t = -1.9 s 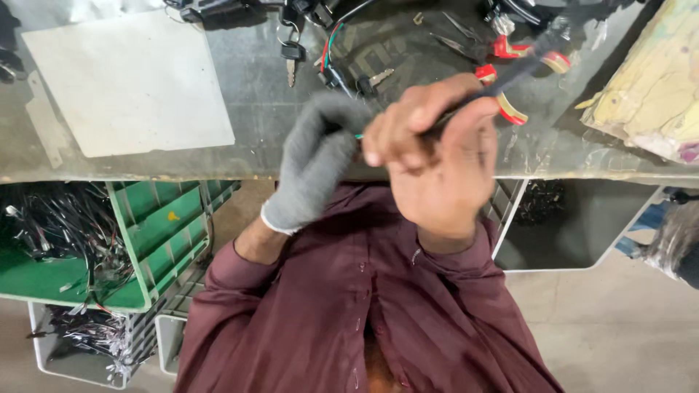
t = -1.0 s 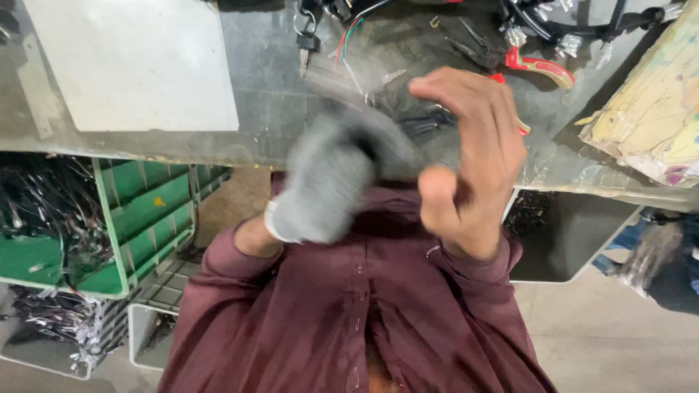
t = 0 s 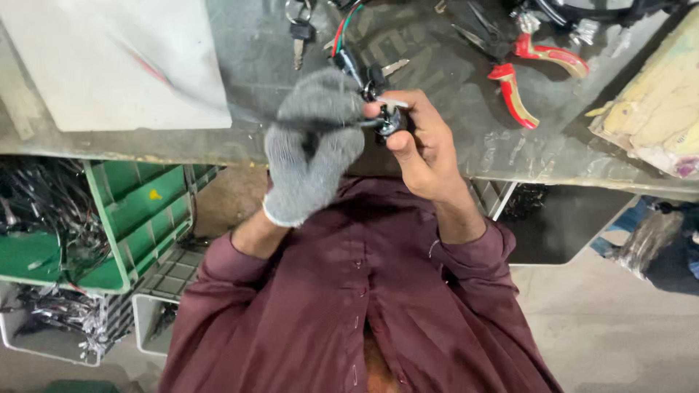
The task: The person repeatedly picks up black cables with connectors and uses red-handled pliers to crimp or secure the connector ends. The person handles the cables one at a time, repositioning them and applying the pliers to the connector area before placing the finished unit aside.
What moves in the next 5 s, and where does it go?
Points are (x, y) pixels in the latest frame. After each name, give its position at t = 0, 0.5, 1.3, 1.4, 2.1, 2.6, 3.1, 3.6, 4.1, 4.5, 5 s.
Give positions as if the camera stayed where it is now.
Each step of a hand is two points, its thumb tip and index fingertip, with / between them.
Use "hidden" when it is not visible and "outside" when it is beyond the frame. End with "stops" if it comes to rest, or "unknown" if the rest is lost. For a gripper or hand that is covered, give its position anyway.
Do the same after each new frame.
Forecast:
red-handled pliers: (509, 59) (509, 59) (509, 59) (509, 59) (509, 59) (551, 103) (411, 119) (399, 139) (394, 149) (403, 150) (436, 92)
black cable with key switch: (295, 124) (253, 131) (362, 95) (350, 95) (350, 81) (424, 117) (427, 104) (405, 97) (412, 95) (444, 135) (94, 67)
left hand: (366, 123)/(360, 97) (381, 143)/(360, 105) (393, 162)/(406, 113) (385, 163)/(399, 120) (347, 119)/(359, 90) (367, 159)/(391, 139) (361, 131)/(367, 83) (377, 158)/(355, 90) (352, 154)/(352, 103) (370, 202)/(389, 120) (146, 77)/(83, 31)
right hand: (392, 142)/(381, 108) (388, 143)/(383, 102) (387, 151)/(384, 152) (382, 156)/(380, 155) (360, 171)/(404, 104) (499, 108)/(501, 71) (370, 105)/(417, 104) (386, 138)/(400, 119) (373, 151)/(397, 136) (370, 143)/(391, 129) (389, 108)/(444, 73)

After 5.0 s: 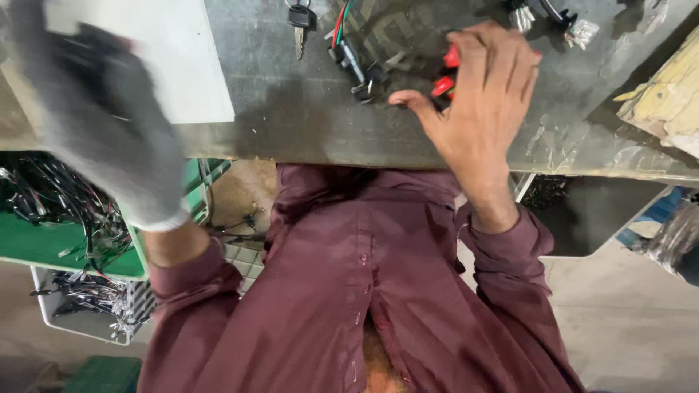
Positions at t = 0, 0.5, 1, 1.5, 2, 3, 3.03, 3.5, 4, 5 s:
red-handled pliers: (446, 72) (462, 68) (462, 68) (462, 68) (462, 68) (462, 68) (462, 68) (462, 68) (462, 68) (456, 88)
black cable with key switch: hidden hidden (456, 113) (344, 93) (472, 205) (271, 122) (271, 119) (352, 78) (331, 81) (368, 99)
right hand: (396, 92)/(455, 51) (410, 92)/(489, 41) (483, 155)/(428, 140) (369, 148)/(389, 141) (622, 269)/(603, 232) (380, 139)/(389, 100) (378, 138)/(388, 98) (394, 136)/(393, 103) (393, 139)/(376, 120) (426, 116)/(484, 67)

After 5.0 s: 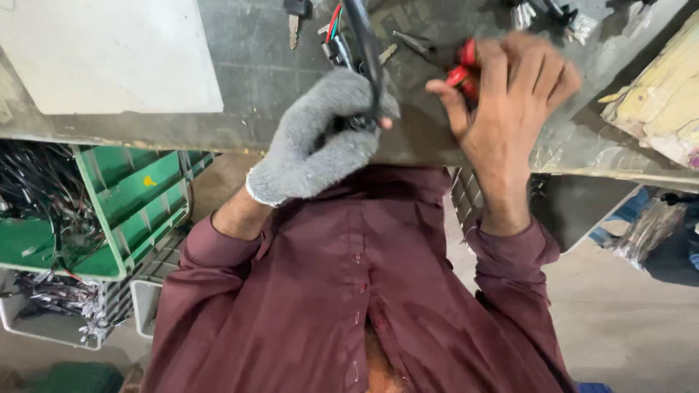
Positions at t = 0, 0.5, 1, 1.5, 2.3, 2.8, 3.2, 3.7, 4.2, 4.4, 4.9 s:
red-handled pliers: (461, 66) (420, 107) (440, 99) (452, 99) (452, 105) (426, 114) (412, 130) (427, 130) (415, 127) (416, 126) (451, 56)
black cable with key switch: (371, 70) (461, 96) (456, 86) (468, 106) (471, 112) (420, 123) (419, 117) (446, 89) (456, 149) (460, 116) outside
left hand: (362, 133)/(371, 101) (370, 157)/(380, 82) (354, 176)/(366, 92) (399, 247)/(407, 152) (371, 228)/(359, 128) (393, 166)/(385, 97) (390, 154)/(367, 92) (363, 144)/(374, 108) (378, 185)/(396, 106) (374, 172)/(382, 98) (272, 39)/outside
right hand: (426, 98)/(488, 47) (390, 115)/(413, 98) (384, 87)/(434, 88) (398, 80)/(446, 75) (396, 82)/(445, 86) (398, 101)/(418, 89) (381, 110)/(410, 105) (414, 126)/(429, 103) (384, 115)/(412, 107) (384, 119)/(407, 106) (403, 82)/(465, 32)

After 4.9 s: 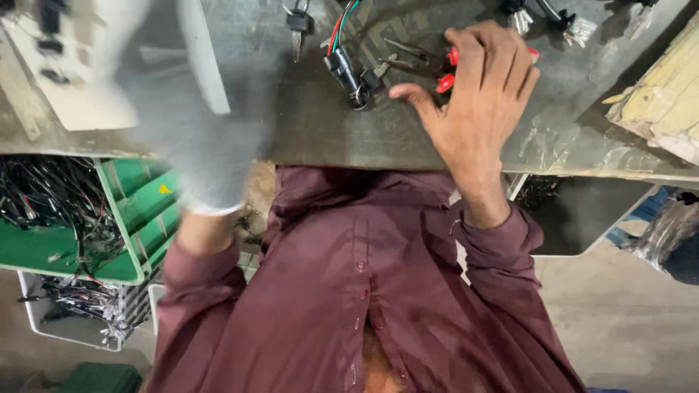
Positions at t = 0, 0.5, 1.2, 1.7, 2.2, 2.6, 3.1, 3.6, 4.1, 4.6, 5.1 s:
red-handled pliers: (446, 68) (528, 66) stops
black cable with key switch: (334, 52) (384, 59) (287, 302) (350, 132) (504, 239) (378, 79) (264, 147) (298, 111) (349, 80) (330, 96) (333, 108)
left hand: (273, 59)/(218, 13) (397, 82)/(372, 53) (349, 112)/(351, 72) (322, 124)/(326, 78) (447, 244)/(458, 219) (364, 140)/(371, 105) (368, 141)/(353, 118) (379, 138)/(369, 103) (390, 120)/(375, 56) (389, 158)/(405, 120) (383, 155)/(392, 129)
right hand: (403, 92)/(461, 42) (415, 100)/(438, 69) (305, 286)/(276, 253) (377, 150)/(394, 130) (687, 322)/(659, 280) (392, 113)/(389, 93) (391, 138)/(404, 89) (386, 143)/(395, 106) (397, 133)/(398, 99) (387, 149)/(375, 128) (391, 153)/(391, 114)

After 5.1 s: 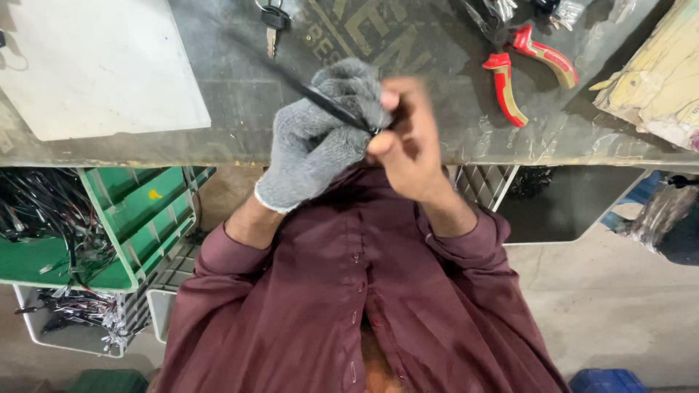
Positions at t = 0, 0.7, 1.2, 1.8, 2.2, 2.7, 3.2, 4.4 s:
red-handled pliers: (508, 50) (538, 94) (406, 124) (410, 126) (396, 123) (408, 134) (417, 148) (429, 55)
black cable with key switch: (317, 98) (403, 105) (392, 95) (411, 95) (376, 86) (401, 92) (428, 120) hidden
left hand: (369, 143)/(377, 117) (368, 160)/(383, 132) (345, 151)/(360, 135) (358, 138)/(374, 98) (366, 158)/(343, 99) (373, 158)/(351, 102) (377, 190)/(380, 117) (337, 80)/(291, 11)
right hand: (378, 142)/(377, 103) (484, 103)/(492, 72) (368, 110)/(395, 86) (392, 121)/(404, 97) (374, 126)/(396, 107) (399, 135)/(413, 109) (357, 126)/(403, 120) (456, 19)/(433, 8)

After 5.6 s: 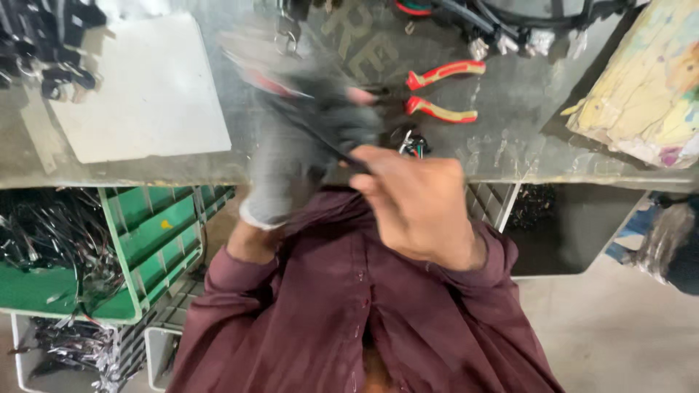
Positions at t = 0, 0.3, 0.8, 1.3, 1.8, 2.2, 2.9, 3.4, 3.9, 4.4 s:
red-handled pliers: (415, 93) (415, 93) (415, 93) (415, 93) (415, 93) (415, 93) (415, 93) (415, 93) (415, 93) (471, 126)
black cable with key switch: (349, 159) (346, 139) (486, 239) (356, 150) (286, 144) (263, 156) (307, 115) (263, 185) (321, 86) (407, 117)
left hand: (288, 133)/(332, 102) (318, 139)/(332, 114) (445, 261)/(451, 246) (345, 152)/(368, 138) (352, 155)/(342, 124) (367, 155)/(354, 132) (368, 164)/(375, 127) (352, 182)/(361, 163) (325, 125)/(331, 92) (360, 172)/(364, 137)
right hand: (369, 191)/(369, 178) (357, 150)/(363, 137) (537, 263)/(608, 258) (554, 77)/(551, 52) (400, 158)/(387, 121) (378, 147)/(372, 118) (379, 155)/(362, 142) (361, 185)/(349, 175) (357, 164)/(401, 92) (404, 131)/(431, 100)

